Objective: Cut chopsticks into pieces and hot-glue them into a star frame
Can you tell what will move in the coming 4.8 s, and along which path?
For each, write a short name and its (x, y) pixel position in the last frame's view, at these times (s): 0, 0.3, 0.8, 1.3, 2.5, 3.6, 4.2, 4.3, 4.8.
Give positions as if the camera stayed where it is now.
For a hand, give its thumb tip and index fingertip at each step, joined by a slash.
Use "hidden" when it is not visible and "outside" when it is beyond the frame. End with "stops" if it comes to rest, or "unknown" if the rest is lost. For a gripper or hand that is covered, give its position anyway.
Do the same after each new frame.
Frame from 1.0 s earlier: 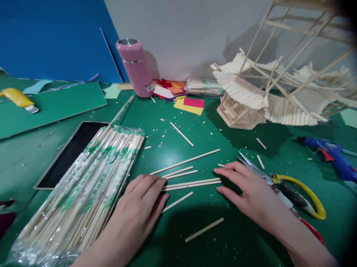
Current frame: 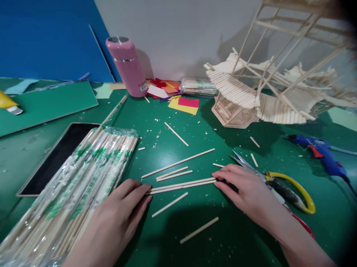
left hand: (151, 197)/(154, 190) (155, 199)/(154, 188) (180, 189)/(183, 184) (180, 189)/(181, 183) (147, 197)/(151, 193) (148, 198)/(151, 192) (146, 199)/(148, 198) stops
right hand: (220, 182)/(212, 177) (220, 182)/(211, 179) (219, 181)/(211, 177) (222, 182)/(214, 177) (221, 187)/(214, 179) (195, 187)/(188, 185) (194, 188)/(189, 189) stops

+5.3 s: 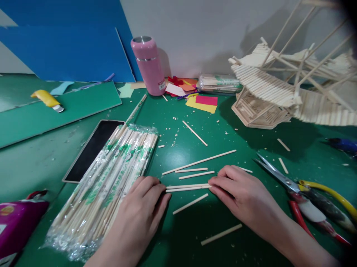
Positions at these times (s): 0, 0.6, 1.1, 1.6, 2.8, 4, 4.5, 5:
bunch of parallel chopstick pieces: (198, 186) (199, 188) (198, 187) (198, 186) (202, 185) (203, 185) (207, 187) (207, 187)
left hand: (169, 196)/(168, 192) (164, 216)/(167, 191) (167, 217)/(168, 191) (168, 216)/(167, 190) stops
right hand: (215, 186)/(209, 188) (215, 188)/(209, 188) (216, 187)/(209, 188) (216, 187)/(208, 188) (252, 192)/(239, 188) (252, 191)/(240, 187) (255, 190)/(241, 182) (256, 192)/(243, 185)

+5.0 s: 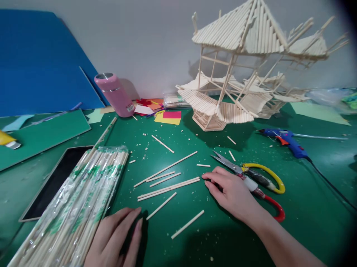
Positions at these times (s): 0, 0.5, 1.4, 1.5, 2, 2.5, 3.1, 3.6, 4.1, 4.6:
short chopstick piece: (161, 206) (161, 206) (161, 206) (161, 206) (161, 206) (161, 206) (168, 205) (156, 210) (157, 203) (155, 199)
short chopstick piece: (188, 224) (188, 224) (188, 224) (188, 224) (188, 224) (188, 224) (188, 224) (190, 223) (190, 194) (187, 191)
left hand: (139, 230)/(143, 212) (148, 212)/(151, 204) (140, 197)/(142, 190) (147, 198)/(149, 195) (167, 193)/(169, 196) (161, 190)/(162, 196) (164, 207)/(162, 213) (151, 215)/(155, 214) (152, 208)/(156, 209) (150, 206)/(155, 203)
right hand: (210, 182)/(201, 180) (210, 185)/(202, 180) (210, 185)/(201, 180) (210, 185)/(201, 180) (210, 185)/(201, 180) (209, 185)/(201, 180) (210, 186)/(203, 180) (195, 220)/(195, 224) (196, 193)/(193, 194) (194, 191)/(189, 192)

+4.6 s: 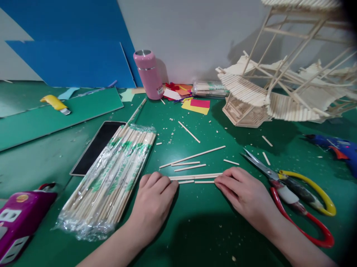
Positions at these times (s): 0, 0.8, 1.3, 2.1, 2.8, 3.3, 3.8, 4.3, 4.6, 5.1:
left hand: (176, 187)/(179, 186) (173, 186)/(174, 183) (169, 185)/(168, 168) (172, 183)/(173, 175) (173, 183)/(174, 175) (172, 183)/(173, 175) (165, 201)/(157, 175) (164, 208)/(158, 181) stops
right hand: (221, 184)/(214, 184) (221, 183)/(215, 178) (225, 185)/(223, 175) (230, 181)/(224, 171) (231, 178)/(225, 168) (230, 180)/(225, 170) (227, 183)/(225, 171) stops

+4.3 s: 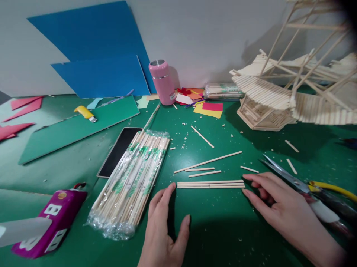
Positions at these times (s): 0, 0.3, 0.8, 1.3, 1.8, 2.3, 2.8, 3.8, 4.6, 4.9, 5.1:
bunch of parallel chopstick pieces: (210, 183) (211, 183) (210, 183) (211, 182) (215, 180) (213, 180) (215, 180) (217, 180) (211, 184) stops
short chopstick piece: (194, 187) (194, 187) (194, 187) (195, 186) (209, 184) (208, 185) hidden hidden (194, 188) stops
left hand: (180, 214)/(174, 186) (180, 216)/(174, 187) (181, 216)/(175, 187) (183, 214)/(177, 185) (209, 194)/(212, 184) (208, 186)/(210, 183) (210, 184)/(211, 184) (211, 185)/(211, 183) (176, 206)/(179, 191) (175, 202)/(178, 191) (173, 198)/(177, 187)
right hand: (247, 192)/(244, 179) (247, 191)/(244, 179) (247, 191)/(243, 179) (249, 189)/(242, 178) (253, 190)/(244, 177) (250, 190)/(241, 178) (246, 186)/(237, 179) (246, 186)/(239, 174) (249, 191)/(244, 177) stops

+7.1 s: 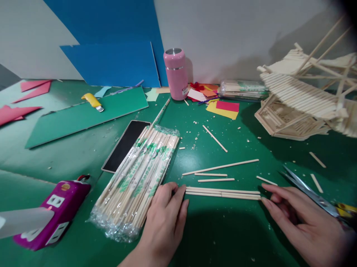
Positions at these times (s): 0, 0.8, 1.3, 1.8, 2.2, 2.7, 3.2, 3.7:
short chopstick piece: (204, 194) (203, 194) (203, 194) (205, 192) (218, 192) stops
left hand: (184, 202)/(187, 187) (184, 202)/(185, 186) (183, 201)/(185, 189) (187, 203)/(188, 190) (210, 206)/(215, 194) (205, 205)/(216, 193) (207, 203)/(214, 190) (210, 205)/(215, 191)
right hand: (265, 203)/(262, 187) (267, 204)/(264, 187) (266, 203)/(263, 187) (272, 198)/(266, 185) (282, 198)/(271, 185) (278, 205)/(264, 195) (277, 204)/(263, 195) (275, 204)/(261, 197)

